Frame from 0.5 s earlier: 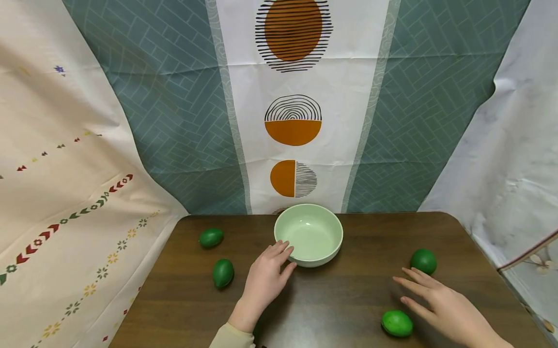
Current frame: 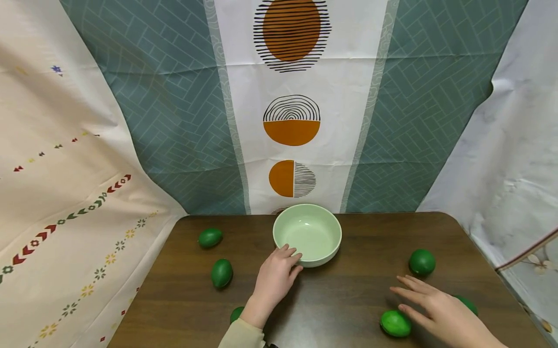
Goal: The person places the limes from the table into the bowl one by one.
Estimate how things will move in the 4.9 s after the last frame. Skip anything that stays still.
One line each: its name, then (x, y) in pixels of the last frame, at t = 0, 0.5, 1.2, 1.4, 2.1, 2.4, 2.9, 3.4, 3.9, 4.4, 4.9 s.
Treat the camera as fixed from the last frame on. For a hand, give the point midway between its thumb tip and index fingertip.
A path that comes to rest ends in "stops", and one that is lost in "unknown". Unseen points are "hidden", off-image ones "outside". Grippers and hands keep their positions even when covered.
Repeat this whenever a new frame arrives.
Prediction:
pale green bowl: (307, 235) (307, 235) (307, 239) (309, 243) (311, 251) stops
left hand: (300, 263) (297, 263) (300, 270) (301, 274) (301, 284) (295, 281) (290, 277) stops
right hand: (392, 301) (389, 303) (384, 303) (383, 304) (382, 309) (381, 313) (381, 322) (384, 327) (387, 326) stops

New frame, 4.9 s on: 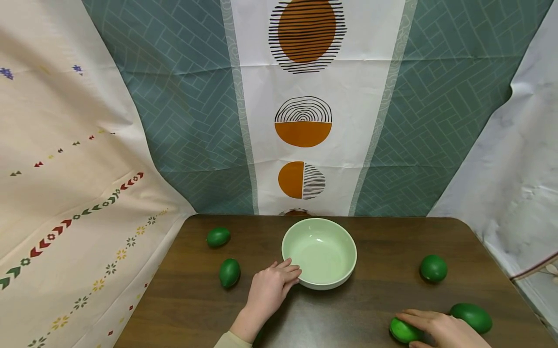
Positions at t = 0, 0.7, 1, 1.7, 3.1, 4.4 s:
bright green lime: (405, 330) (405, 330) (402, 325) (394, 311) (377, 288) (359, 274)
right hand: (399, 334) (398, 332) (396, 328) (386, 315) (371, 291) (354, 277)

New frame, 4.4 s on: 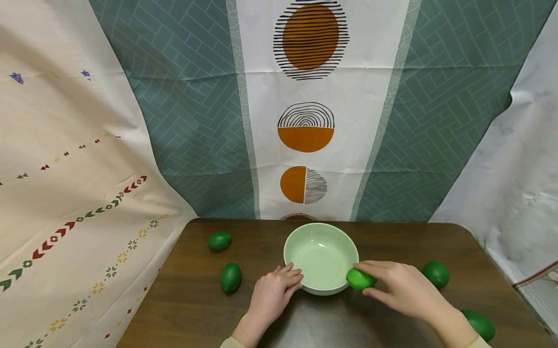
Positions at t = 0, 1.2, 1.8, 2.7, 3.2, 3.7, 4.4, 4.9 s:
bright green lime: (362, 278) (349, 269) (347, 268) (346, 267) (338, 262) (335, 260) stops
right hand: (357, 282) (344, 271) (342, 271) (341, 269) (334, 264) (330, 262) stops

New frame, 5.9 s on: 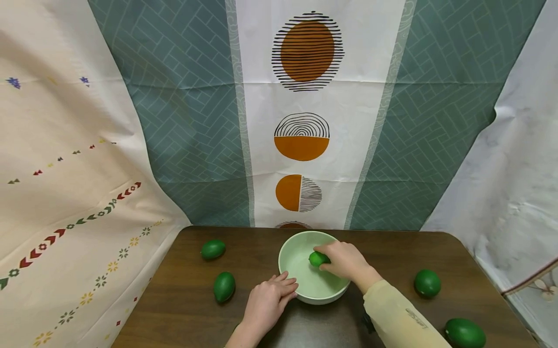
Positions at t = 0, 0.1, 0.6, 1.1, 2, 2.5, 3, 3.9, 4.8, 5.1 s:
right hand: (315, 261) (315, 261) (313, 257) (311, 257) (308, 254) (308, 255) (308, 254) (318, 257) (329, 263) (333, 265)

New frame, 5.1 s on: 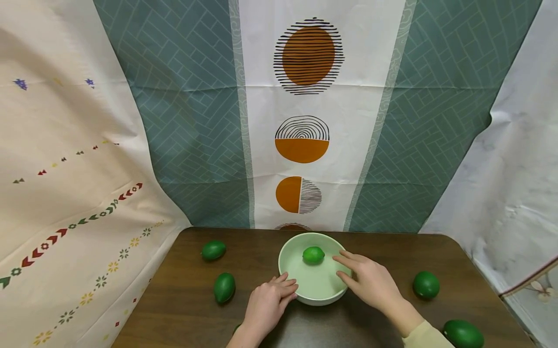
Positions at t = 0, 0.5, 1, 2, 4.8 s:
right hand: (333, 266) (342, 269) (354, 275) (392, 289) unknown

